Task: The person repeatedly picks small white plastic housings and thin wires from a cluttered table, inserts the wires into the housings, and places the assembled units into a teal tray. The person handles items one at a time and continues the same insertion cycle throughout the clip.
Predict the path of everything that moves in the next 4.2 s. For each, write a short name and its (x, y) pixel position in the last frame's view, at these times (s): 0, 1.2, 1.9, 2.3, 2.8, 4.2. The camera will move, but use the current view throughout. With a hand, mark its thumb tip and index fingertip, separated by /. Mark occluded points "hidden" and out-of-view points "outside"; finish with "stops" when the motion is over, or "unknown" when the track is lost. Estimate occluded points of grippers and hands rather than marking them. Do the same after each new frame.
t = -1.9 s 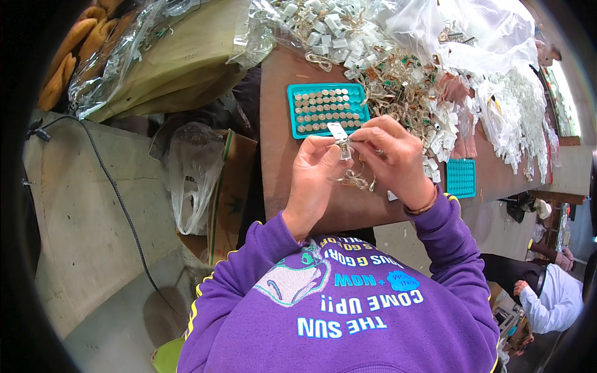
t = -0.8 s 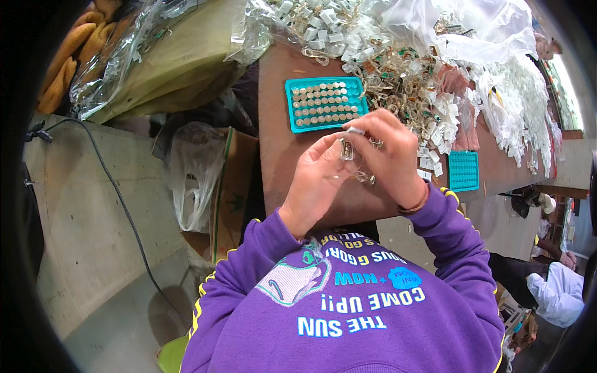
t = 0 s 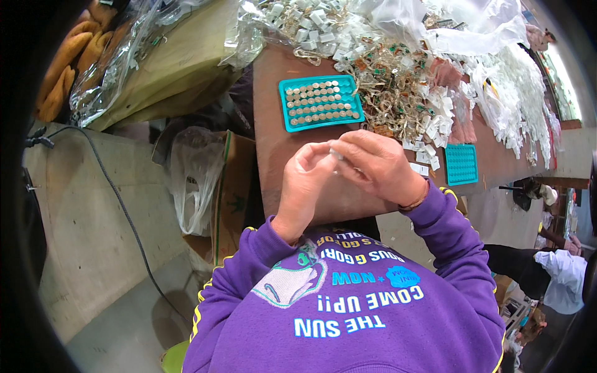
white plastic hinged housing: (336, 154) (318, 153) (321, 156) (320, 155) (321, 153) (333, 157)
thin coiled wire with circuit board: hidden (318, 171) (320, 173) (314, 173) (314, 174) (346, 170)
left hand: (329, 155)/(333, 144) (307, 155)/(310, 143) (312, 157)/(313, 145) (308, 151)/(314, 142) (310, 150)/(316, 141) (322, 152)/(333, 143)
right hand: (340, 164)/(335, 144) (470, 122)/(472, 117) (471, 120)/(469, 120) (475, 120)/(472, 118) (480, 120)/(477, 120) (342, 156)/(337, 144)

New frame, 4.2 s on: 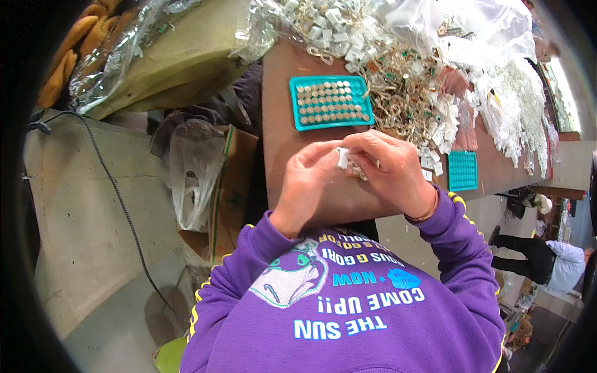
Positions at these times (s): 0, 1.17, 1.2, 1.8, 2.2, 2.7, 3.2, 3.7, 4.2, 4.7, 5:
white plastic hinged housing: (426, 174) (426, 174) (426, 174) (426, 174) (426, 174) (426, 174) (426, 174) (426, 174) (421, 182) (396, 182) (352, 160)
thin coiled wire with circuit board: hidden hidden hidden hidden (406, 131) (392, 156) (379, 158) (352, 191) (444, 203) (399, 186) (368, 180)
left hand: (332, 152)/(342, 144) (354, 116)/(368, 95) (352, 83)/(368, 59) (369, 36)/(376, 34) (376, 117)/(392, 109) (359, 146)/(367, 134) (366, 163)/(368, 150) (343, 195)/(346, 175) (404, 189)/(410, 176) (370, 177)/(376, 171) (342, 168)/(337, 152)
right hand: (352, 158)/(349, 146) (374, 169)/(382, 159) (374, 172)/(382, 162) (392, 190)/(395, 184) (436, 121)/(410, 100) (399, 163)/(407, 149) (383, 177)/(394, 164) (362, 207)/(362, 199) (438, 207)/(443, 203) (408, 170)/(397, 168) (370, 165)/(359, 165)

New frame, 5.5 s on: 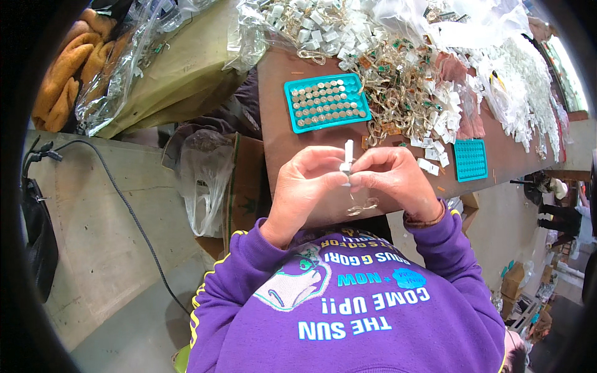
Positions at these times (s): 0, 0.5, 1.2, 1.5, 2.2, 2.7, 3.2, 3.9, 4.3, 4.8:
white plastic hinged housing: (347, 162) (338, 162) (337, 163) (336, 163) (330, 140) (333, 139) (337, 137) stops
thin coiled wire with circuit board: (357, 202) (352, 196) (357, 198) (348, 179) (352, 171) (351, 170) (344, 178) (343, 181) stops
left hand: (343, 177)/(339, 155) (335, 171)/(328, 165) (339, 173)/(329, 168) (334, 173)/(326, 167) (320, 145)/(324, 141) (319, 139)/(321, 135) (323, 139)/(324, 135) (330, 142)/(333, 140) (331, 142)/(334, 140) (326, 142)/(330, 139)
right hand: (353, 180)/(353, 176) (347, 177)/(346, 176) (352, 183)/(352, 179) (354, 179)/(354, 175) (379, 135)/(380, 124) (367, 111)/(370, 105) (359, 102)/(361, 98) (353, 148)/(346, 138) (350, 146)/(346, 138) (342, 161)/(338, 144)

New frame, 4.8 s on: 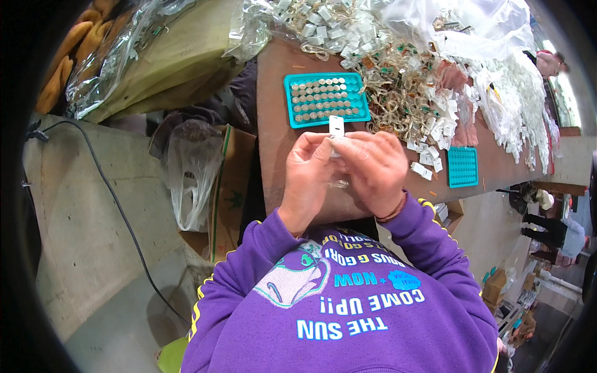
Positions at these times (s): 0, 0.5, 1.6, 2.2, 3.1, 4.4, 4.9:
white plastic hinged housing: (337, 136) (331, 135) (338, 136) (331, 132) (344, 156) (326, 146) (325, 144)
left hand: (324, 139)/(328, 136) (317, 136)/(324, 133) (327, 139)/(329, 135) (321, 140)/(326, 136) (324, 151)/(344, 143) (313, 148)/(317, 132) (314, 142)/(319, 132)
right hand: (339, 159)/(338, 142) (358, 111)/(360, 107) (348, 136)/(347, 128) (344, 152)/(341, 133) (350, 169)/(349, 151) (472, 124)/(469, 121) (471, 124)/(470, 124)

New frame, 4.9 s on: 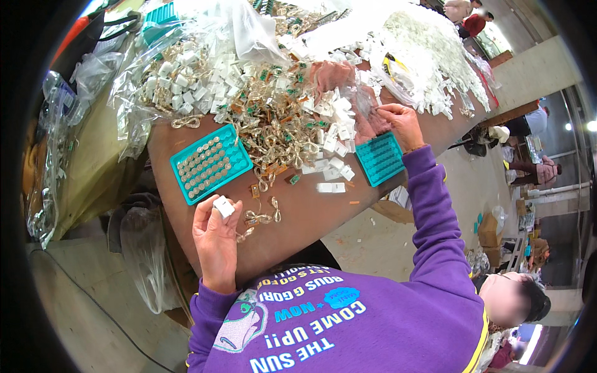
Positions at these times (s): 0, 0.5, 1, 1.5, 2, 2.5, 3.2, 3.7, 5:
white plastic hinged housing: (224, 207) (222, 205) (230, 202) (214, 204) (232, 204) (241, 207) (232, 205) (236, 205) (228, 206)
left hand: (213, 210)/(215, 197) (209, 208)/(215, 195) (214, 207)/(220, 191) (203, 210)/(206, 194) (219, 206)/(226, 190) (235, 207)/(236, 191) (219, 205)/(225, 190) (224, 206)/(230, 191) (218, 207)/(221, 195)
right hand: (379, 109)/(379, 109) (379, 107)/(377, 104) (273, 155)/(272, 151) (249, 189)/(245, 184) (248, 196)/(242, 191) (253, 204)/(248, 201) (250, 198)/(247, 187) (245, 198)/(243, 195) (253, 194)/(252, 189)

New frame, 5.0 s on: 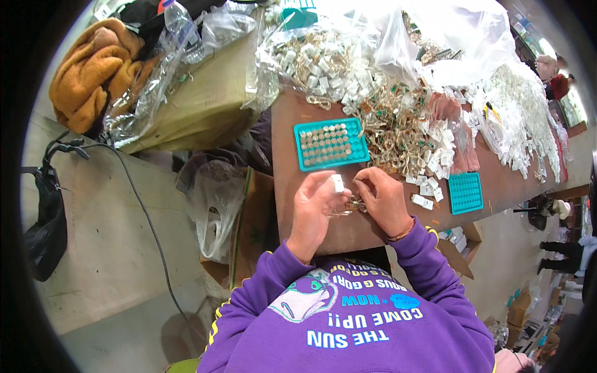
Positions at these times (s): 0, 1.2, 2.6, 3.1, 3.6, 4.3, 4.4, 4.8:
white plastic hinged housing: hidden hidden (333, 151) (318, 154) (324, 169) (321, 170) (320, 170) (325, 169)
thin coiled wire with circuit board: (355, 205) (355, 205) (355, 205) (355, 205) (355, 205) (363, 188) (372, 183) (367, 195)
left hand: (328, 181)/(333, 173) (353, 95)/(349, 87) (323, 163)/(329, 145) (310, 164)/(314, 153) (318, 178)/(319, 169) (314, 179)/(319, 171) (313, 178)/(318, 170) (319, 179)/(324, 166)
right hand: (358, 183)/(360, 178) (350, 183)/(351, 181) (367, 177)/(330, 195) (402, 175)/(370, 177) (377, 194)/(379, 187) (369, 169)/(369, 161) (373, 165)/(371, 157) (373, 179)/(366, 169)

